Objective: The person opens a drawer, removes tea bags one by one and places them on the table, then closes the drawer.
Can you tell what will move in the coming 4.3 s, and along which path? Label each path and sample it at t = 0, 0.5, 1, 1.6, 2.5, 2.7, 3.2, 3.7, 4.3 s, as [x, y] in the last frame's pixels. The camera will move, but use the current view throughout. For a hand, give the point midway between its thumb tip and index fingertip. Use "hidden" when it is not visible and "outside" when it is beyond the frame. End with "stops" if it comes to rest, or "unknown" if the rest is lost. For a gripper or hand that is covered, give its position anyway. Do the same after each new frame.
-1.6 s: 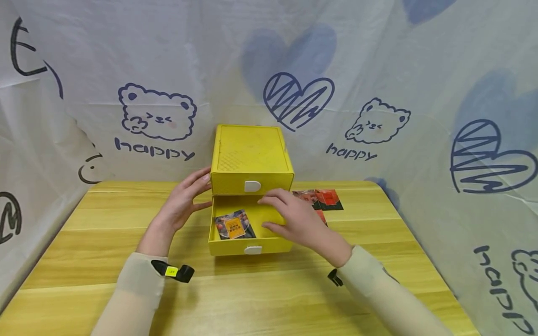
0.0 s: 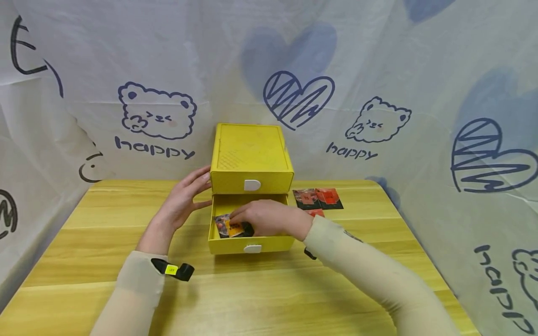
tea bag with orange label: [233, 227] [232, 226] [232, 226] [230, 223] [234, 223] [238, 224] [242, 222] [250, 217] [256, 211]
right hand: [236, 229] [235, 228] [237, 227] [236, 223] [240, 223] [242, 221] [249, 219] [256, 215] [263, 211]

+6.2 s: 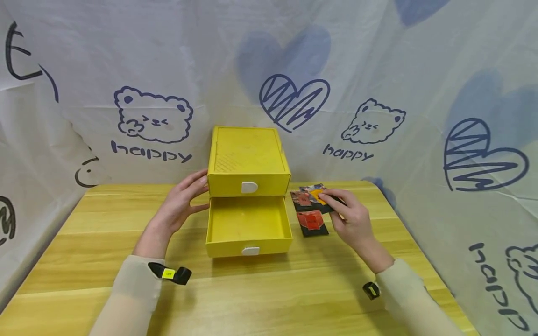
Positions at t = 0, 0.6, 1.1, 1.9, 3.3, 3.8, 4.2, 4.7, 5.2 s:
tea bag with orange label: [318, 196] [334, 199] [340, 204] [338, 217] [336, 223] stops
right hand: [321, 197] [336, 200] [340, 204] [340, 215] [333, 224] [333, 224] [332, 223] [333, 222] [331, 208]

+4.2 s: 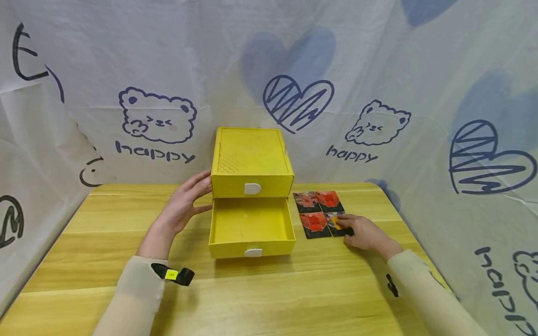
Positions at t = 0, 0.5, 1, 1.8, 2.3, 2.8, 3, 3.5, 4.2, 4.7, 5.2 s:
right hand: [335, 225] [336, 223] [335, 210] [304, 218] [277, 235] [256, 251] [251, 253] [249, 252] [248, 250] [248, 247] [248, 242]

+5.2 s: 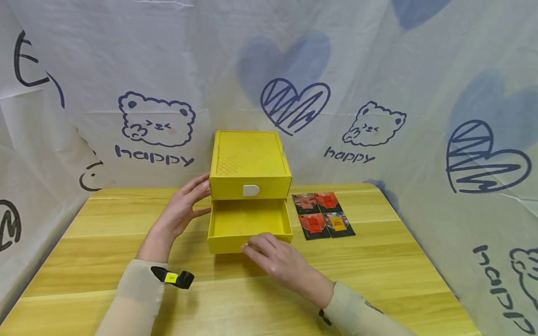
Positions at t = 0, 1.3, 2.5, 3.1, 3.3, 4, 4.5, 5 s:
yellow drawer with white handle: [250, 230] [249, 220] [248, 210] stops
right hand: [247, 243] [248, 226] [247, 213] [247, 210] [247, 210] [248, 213] [245, 217] [242, 225]

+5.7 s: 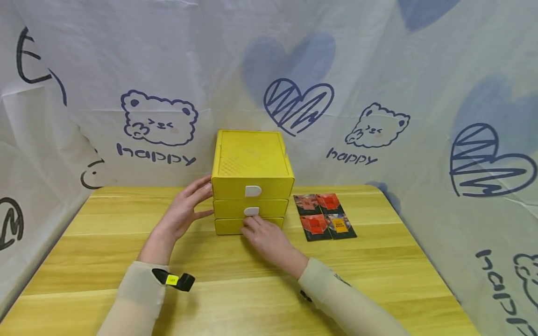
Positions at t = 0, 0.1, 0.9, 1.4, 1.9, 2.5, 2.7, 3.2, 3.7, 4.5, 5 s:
yellow drawer with white handle: [249, 227] [249, 227] [249, 229] [249, 232] [249, 234] [249, 238] [249, 240] [249, 243] [249, 249] stops
right hand: [246, 227] [246, 227] [246, 230] [246, 234] [247, 239] [247, 246] [247, 249] [247, 255] [247, 265] [244, 268] [248, 258]

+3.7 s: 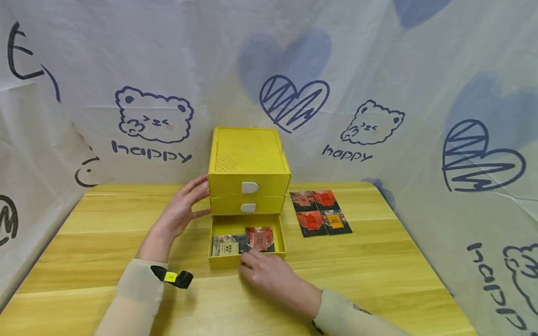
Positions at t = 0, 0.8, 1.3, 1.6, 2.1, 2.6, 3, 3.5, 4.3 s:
right hand: [244, 261] [241, 263] [245, 254] [245, 243] [239, 241] [234, 243] stops

